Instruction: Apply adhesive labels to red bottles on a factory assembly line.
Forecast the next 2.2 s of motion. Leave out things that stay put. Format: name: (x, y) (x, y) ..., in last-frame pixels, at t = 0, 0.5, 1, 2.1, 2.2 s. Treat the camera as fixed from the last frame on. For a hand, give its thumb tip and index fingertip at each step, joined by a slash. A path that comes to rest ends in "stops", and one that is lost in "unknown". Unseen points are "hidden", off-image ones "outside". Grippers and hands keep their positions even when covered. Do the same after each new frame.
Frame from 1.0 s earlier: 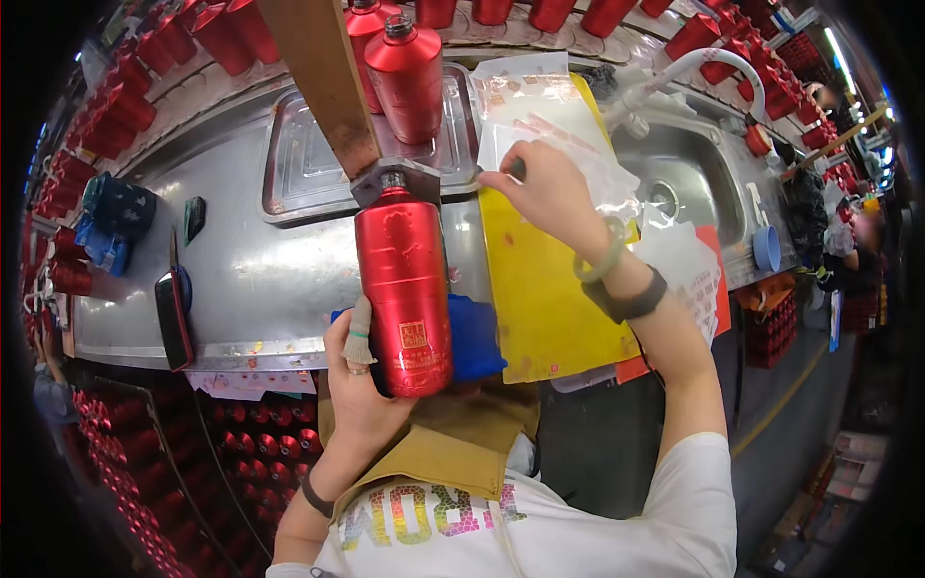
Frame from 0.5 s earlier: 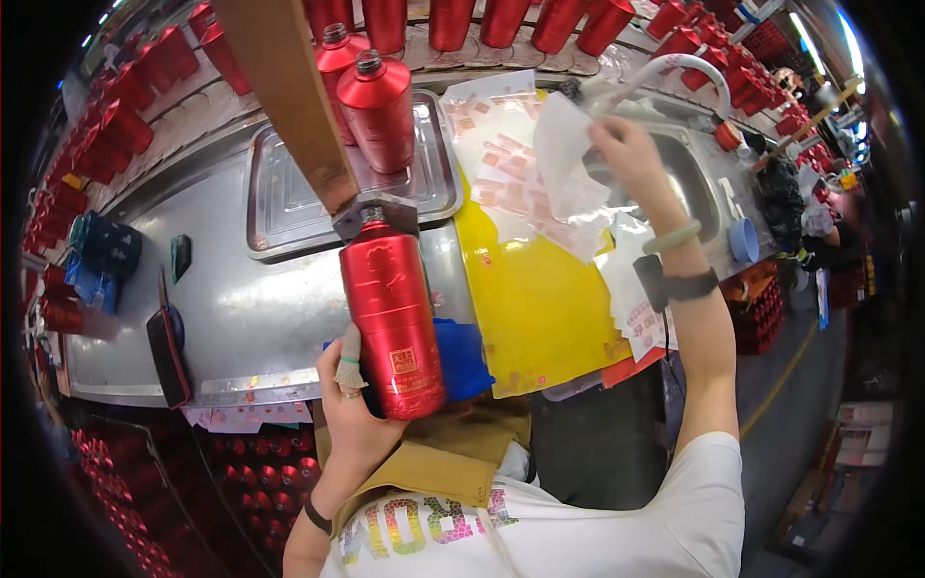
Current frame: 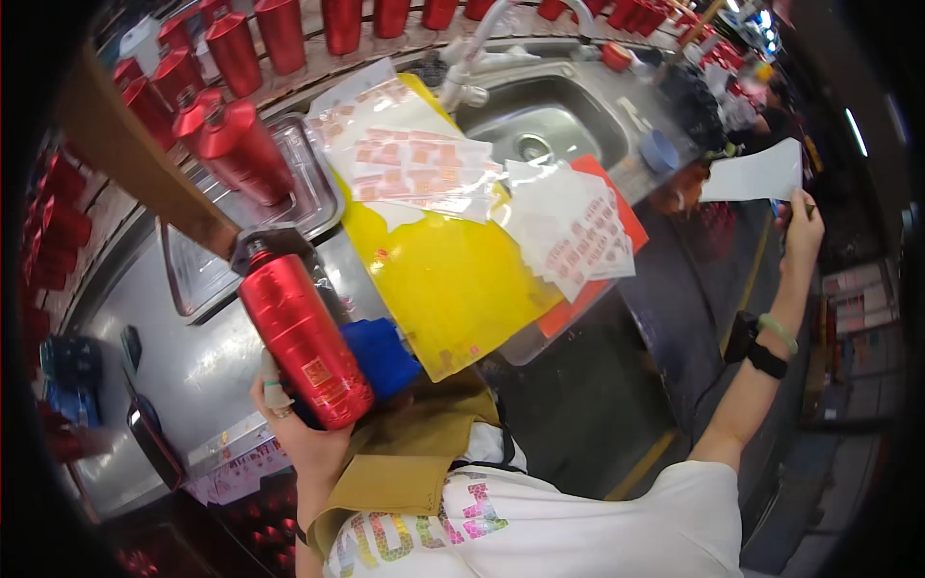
left hand: (354, 394)/(269, 350) (349, 398)/(264, 356) (346, 399)/(265, 357) (369, 404)/(287, 339) (371, 405)/(287, 337)
right hand: (788, 189)/(782, 188) (643, 220)/(651, 218) (598, 189)/(609, 173) (446, 136)/(454, 128) (430, 147)/(436, 139)

